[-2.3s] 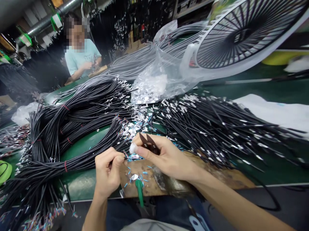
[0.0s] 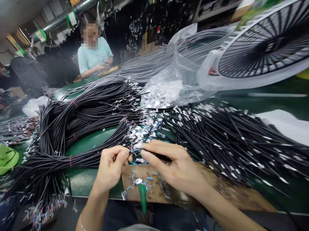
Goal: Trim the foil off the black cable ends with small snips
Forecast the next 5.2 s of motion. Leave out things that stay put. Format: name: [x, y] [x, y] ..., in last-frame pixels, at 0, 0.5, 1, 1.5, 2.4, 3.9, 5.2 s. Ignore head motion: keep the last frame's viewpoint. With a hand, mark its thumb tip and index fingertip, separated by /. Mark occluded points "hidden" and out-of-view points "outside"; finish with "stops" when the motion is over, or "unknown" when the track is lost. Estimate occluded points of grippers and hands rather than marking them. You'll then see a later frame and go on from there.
small dark brown snips: [162, 158] [156, 147] [156, 155] [158, 147] [167, 148] [169, 154] [169, 153]
left hand: [128, 148]/[132, 163] [133, 153]/[133, 159] [132, 149]/[130, 166] [133, 148]/[130, 166] [130, 145]/[128, 163] [132, 150]/[134, 164] [134, 151]/[137, 161]
right hand: [142, 149]/[135, 151] [137, 150]/[143, 155] [148, 145]/[144, 153] [139, 152]/[143, 155] [152, 138]/[148, 143] [149, 149]/[149, 160] [148, 150]/[146, 156]

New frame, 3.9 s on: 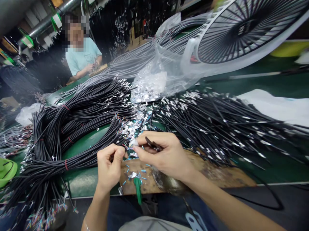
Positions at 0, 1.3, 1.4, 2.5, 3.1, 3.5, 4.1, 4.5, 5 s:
small dark brown snips: [154, 146] [153, 145] [153, 144] [154, 146] [150, 146] [169, 135] [158, 146] [114, 188] [129, 154]
black cable bundle with red tie: [70, 165] [69, 165] [69, 165] [68, 166] [69, 166] [70, 164] [64, 166] [35, 162] [53, 162]
left hand: [122, 146]/[126, 159] [124, 147]/[129, 157] [125, 148]/[129, 157] [125, 148]/[126, 155] [119, 145]/[121, 149] [120, 151]/[125, 151] [84, 164]/[81, 151] [55, 164]/[56, 149] [79, 155]/[82, 151]
right hand: [136, 144]/[137, 155] [135, 145]/[134, 151] [135, 145]/[133, 150] [132, 149]/[125, 140] [131, 146]/[126, 138] [144, 128]/[148, 144] [142, 144]/[136, 146] [122, 176]/[110, 182] [144, 127]/[132, 127]

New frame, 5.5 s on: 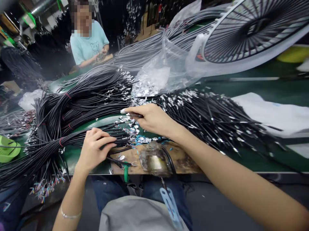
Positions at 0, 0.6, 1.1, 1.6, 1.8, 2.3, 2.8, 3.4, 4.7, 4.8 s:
small dark brown snips: [137, 116] [146, 115] [144, 120] [144, 135] [145, 127] [142, 128] [136, 128] [140, 128] [137, 123] [144, 129]
left hand: [112, 141]/[114, 140] [123, 134]/[123, 135] [117, 125]/[124, 121] [117, 123]/[121, 122] [120, 125]/[123, 124] [116, 123]/[121, 128] [113, 118]/[118, 130] [117, 123]/[119, 124] [117, 132]/[116, 136] [117, 129]/[118, 134]
right hand: [134, 116]/[121, 111] [142, 116]/[129, 112] [127, 116]/[124, 119] [128, 125]/[125, 128] [128, 120]/[127, 125] [127, 120]/[125, 126] [123, 122]/[118, 123] [126, 121]/[121, 124] [120, 136]/[125, 139] [123, 138]/[127, 143]

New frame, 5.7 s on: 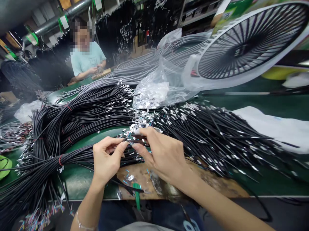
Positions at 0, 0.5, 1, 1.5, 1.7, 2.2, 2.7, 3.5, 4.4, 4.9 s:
small dark brown snips: [142, 139] [156, 142] [160, 140] [158, 151] [147, 137] [159, 148] [158, 147] [156, 141] [184, 127] [159, 134]
left hand: [127, 141]/[128, 142] [130, 144]/[128, 144] [131, 148]/[129, 152] [127, 145]/[131, 147] [126, 145]/[130, 146] [126, 145]/[131, 145] [126, 144]/[130, 145] [128, 145]/[129, 148] [123, 145]/[126, 154] [125, 144]/[127, 150]
right hand: [132, 141]/[135, 135] [134, 137]/[134, 144] [136, 143]/[137, 145] [135, 142]/[139, 153] [141, 140]/[135, 137] [141, 141]/[134, 145] [140, 141]/[136, 144] [136, 138]/[143, 145] [158, 128]/[156, 136] [131, 138]/[143, 145]

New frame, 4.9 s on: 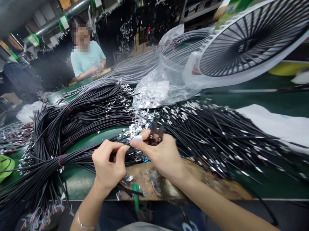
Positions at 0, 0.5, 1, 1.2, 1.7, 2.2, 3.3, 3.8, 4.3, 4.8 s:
small dark brown snips: [156, 135] [167, 135] [157, 144] [149, 153] [156, 141] [155, 151] [156, 149] [155, 150] [158, 144] [153, 137]
left hand: [123, 145]/[125, 151] [124, 147]/[125, 154] [128, 146]/[126, 152] [130, 146]/[130, 146] [127, 148]/[124, 153] [122, 146]/[122, 152] [121, 144]/[123, 145] [119, 144]/[124, 152] [127, 147]/[127, 149] [126, 148]/[127, 150]
right hand: [128, 139]/[140, 145] [149, 127]/[150, 137] [139, 137]/[137, 141] [140, 140]/[135, 145] [135, 139]/[136, 144] [137, 142]/[130, 148] [137, 140]/[131, 146] [137, 141]/[132, 147] [135, 141]/[140, 147] [130, 142]/[138, 146]

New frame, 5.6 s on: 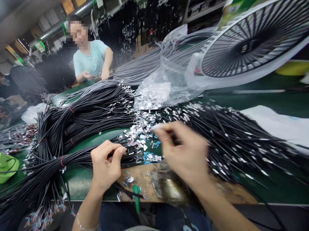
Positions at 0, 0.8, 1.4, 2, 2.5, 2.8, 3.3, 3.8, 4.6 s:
small dark brown snips: [175, 138] [161, 149] [165, 147] [161, 145] [161, 147] [151, 139] [161, 152] [154, 152] [161, 153]
left hand: [120, 147]/[124, 156] [126, 147]/[127, 154] [124, 147]/[126, 154] [128, 148]/[128, 153] [127, 147]/[128, 153] [126, 148]/[128, 155] [125, 149]/[128, 157] stops
right hand: [155, 129]/[154, 138] [140, 143]/[138, 149] [140, 143]/[140, 150] [140, 144]/[139, 150] [141, 143]/[144, 155] [134, 147]/[137, 153] [139, 143]/[137, 151] [137, 145]/[135, 150] [139, 144]/[134, 139]

